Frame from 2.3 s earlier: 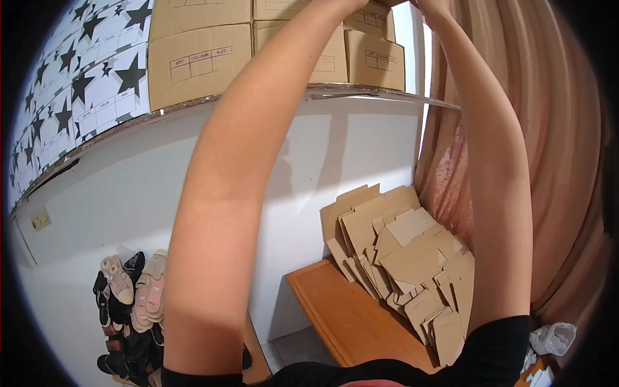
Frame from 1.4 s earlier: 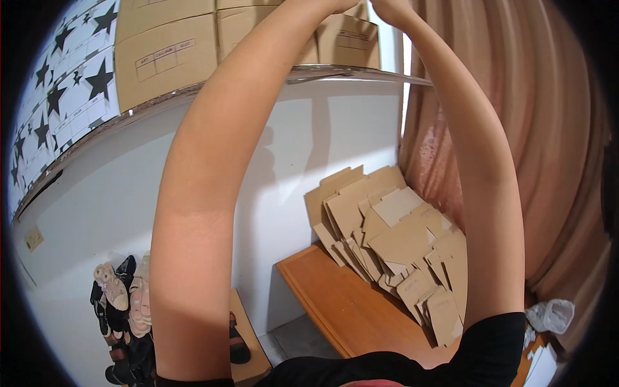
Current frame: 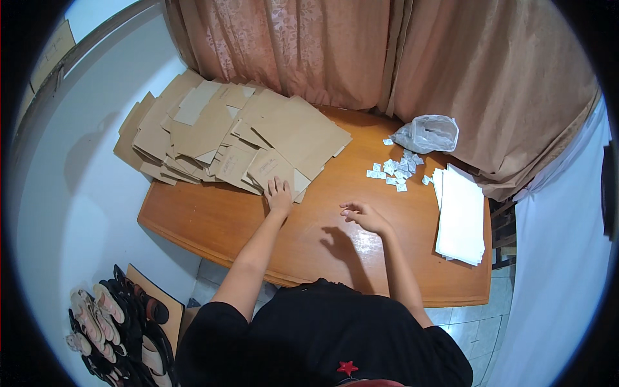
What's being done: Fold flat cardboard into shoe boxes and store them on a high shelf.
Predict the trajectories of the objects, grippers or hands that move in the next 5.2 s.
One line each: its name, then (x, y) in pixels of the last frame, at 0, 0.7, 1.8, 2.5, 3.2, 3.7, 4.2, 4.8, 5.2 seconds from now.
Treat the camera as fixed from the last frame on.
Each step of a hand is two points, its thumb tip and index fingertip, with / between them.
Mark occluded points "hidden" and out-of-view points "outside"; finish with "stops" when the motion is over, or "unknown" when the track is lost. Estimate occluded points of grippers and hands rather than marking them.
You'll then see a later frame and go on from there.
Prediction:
brown cardboard shoe box: (289, 155) (301, 150) (356, 233) (362, 233) (360, 242) stops
left hand: (290, 205)/(283, 180) (265, 151)/(265, 153) (284, 221)/(293, 219) (316, 242)/(303, 222) (329, 271)/(316, 228) (334, 267)/(324, 221) (353, 271)/(350, 250) (355, 268)/(350, 239) (347, 268)/(343, 239)
right hand: (344, 212)/(341, 207) (356, 217)/(357, 210) (425, 264)/(428, 262) (420, 257)/(423, 254) (410, 251)/(422, 226) (405, 256)/(410, 240) (430, 260)/(424, 259) (387, 247)/(405, 230) (388, 248)/(406, 230)

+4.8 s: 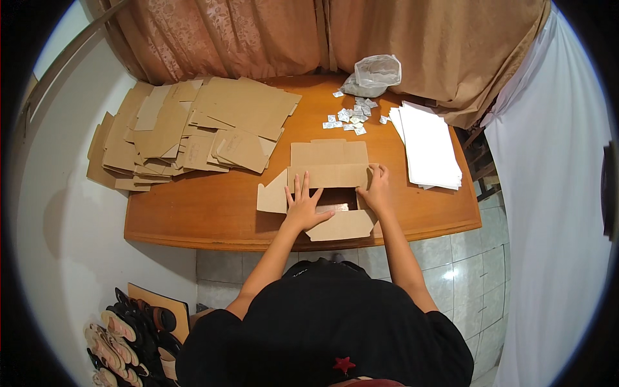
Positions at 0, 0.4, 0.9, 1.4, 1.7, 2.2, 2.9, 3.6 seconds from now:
left hand: (332, 215)/(321, 189) (324, 216)/(313, 190) (273, 193)/(261, 183) (324, 221)/(314, 198) (327, 223)/(316, 199) (318, 243)/(317, 211) (312, 194)/(293, 175) (298, 203)/(287, 205)
right hand: (359, 188)/(372, 167) (361, 190)/(372, 167) (353, 189)/(367, 158) (350, 188)/(362, 162) (349, 186)/(363, 162) (349, 187)/(364, 163) (351, 189)/(364, 164) (347, 185)/(343, 165)

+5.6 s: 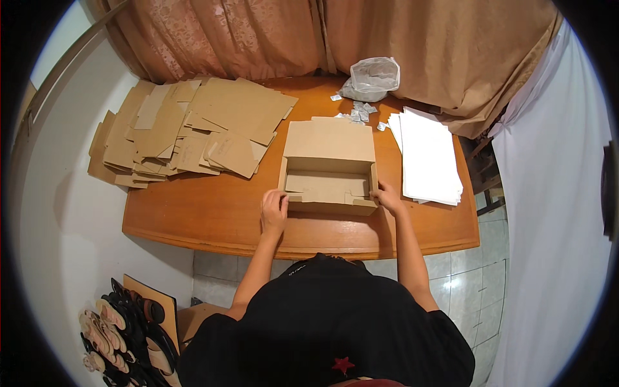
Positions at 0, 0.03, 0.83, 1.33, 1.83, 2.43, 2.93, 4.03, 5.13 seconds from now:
white tissue paper sheet: (429, 157) (429, 157) (431, 157) (431, 158) (420, 173) (343, 158) (328, 174) (329, 164) (332, 164)
left hand: (289, 198)/(286, 193) (289, 198)/(286, 193) (399, 197)/(400, 187) (404, 182)/(398, 184) (403, 178)/(397, 181) (319, 177)/(312, 168) (307, 188)/(292, 162) (343, 204)/(337, 197) (297, 155)/(294, 156)
right hand: (372, 191)/(370, 183) (372, 190)/(371, 182) (411, 196)/(413, 196) (412, 199)/(417, 198) (405, 203)/(412, 199) (394, 180)/(397, 173) (345, 162)/(348, 148) (344, 168)/(345, 148) (367, 158)/(371, 160)

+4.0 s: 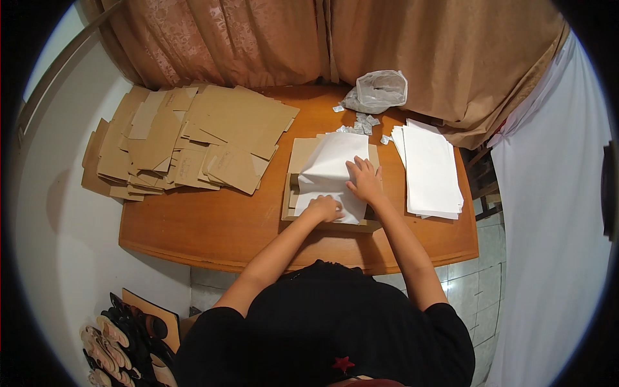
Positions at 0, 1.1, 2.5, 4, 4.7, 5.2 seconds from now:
white tissue paper sheet: (333, 180) (335, 180) (322, 195) (325, 191) (325, 201) (325, 203)
small silica gel packet: hidden hidden (360, 161) (333, 208) hidden hidden
left hand: (346, 220)/(340, 212) (299, 171)/(296, 171) (288, 175)/(281, 172) (293, 180)/(289, 177) (282, 188)/(277, 179) (292, 196)/(275, 176)
right hand: (348, 184)/(349, 163) (370, 172)/(374, 174) (360, 157)/(362, 154) (353, 181)/(365, 168) (364, 189)/(358, 184) (369, 194)/(372, 178)

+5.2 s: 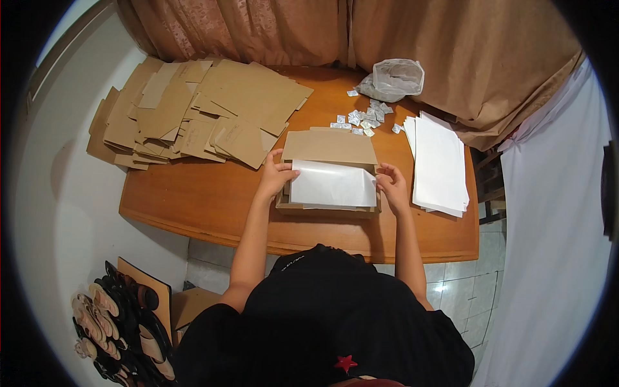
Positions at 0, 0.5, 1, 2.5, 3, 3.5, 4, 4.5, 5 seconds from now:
brown cardboard shoe box: (329, 179) (329, 179) (330, 179) (334, 172) (335, 170) (340, 168) (340, 185) (325, 198) (184, 207)
left hand: (299, 173)/(284, 152) (293, 178)/(283, 153) (287, 183)/(279, 164) (310, 186)/(289, 171) (310, 184)/(293, 171) (312, 181)/(295, 169) (320, 190)/(288, 187) (328, 226)/(307, 216) (215, 259)/(185, 236)
right hand: (377, 180)/(382, 165) (374, 186)/(385, 167) (375, 163)/(384, 154) (355, 193)/(367, 181) (356, 192)/(366, 182) (362, 189)/(367, 180) (356, 230)/(357, 213) (353, 216)/(354, 196) (242, 245)/(242, 201)

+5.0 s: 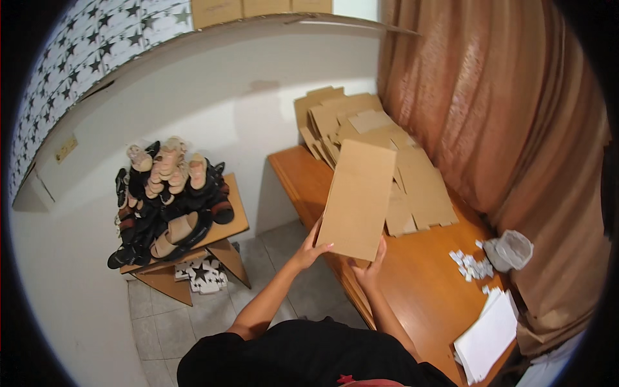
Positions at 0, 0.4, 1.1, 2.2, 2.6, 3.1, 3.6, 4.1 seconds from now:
brown cardboard shoe box: (358, 200) (337, 69) outside hidden hidden hidden hidden hidden
left hand: (333, 245)/(325, 216) (310, 139)/(294, 87) outside outside outside outside outside (337, 68)/(339, 61)
right hand: (347, 259)/(380, 235) (337, 133)/(370, 113) outside outside outside outside outside (411, 89)/(418, 87)

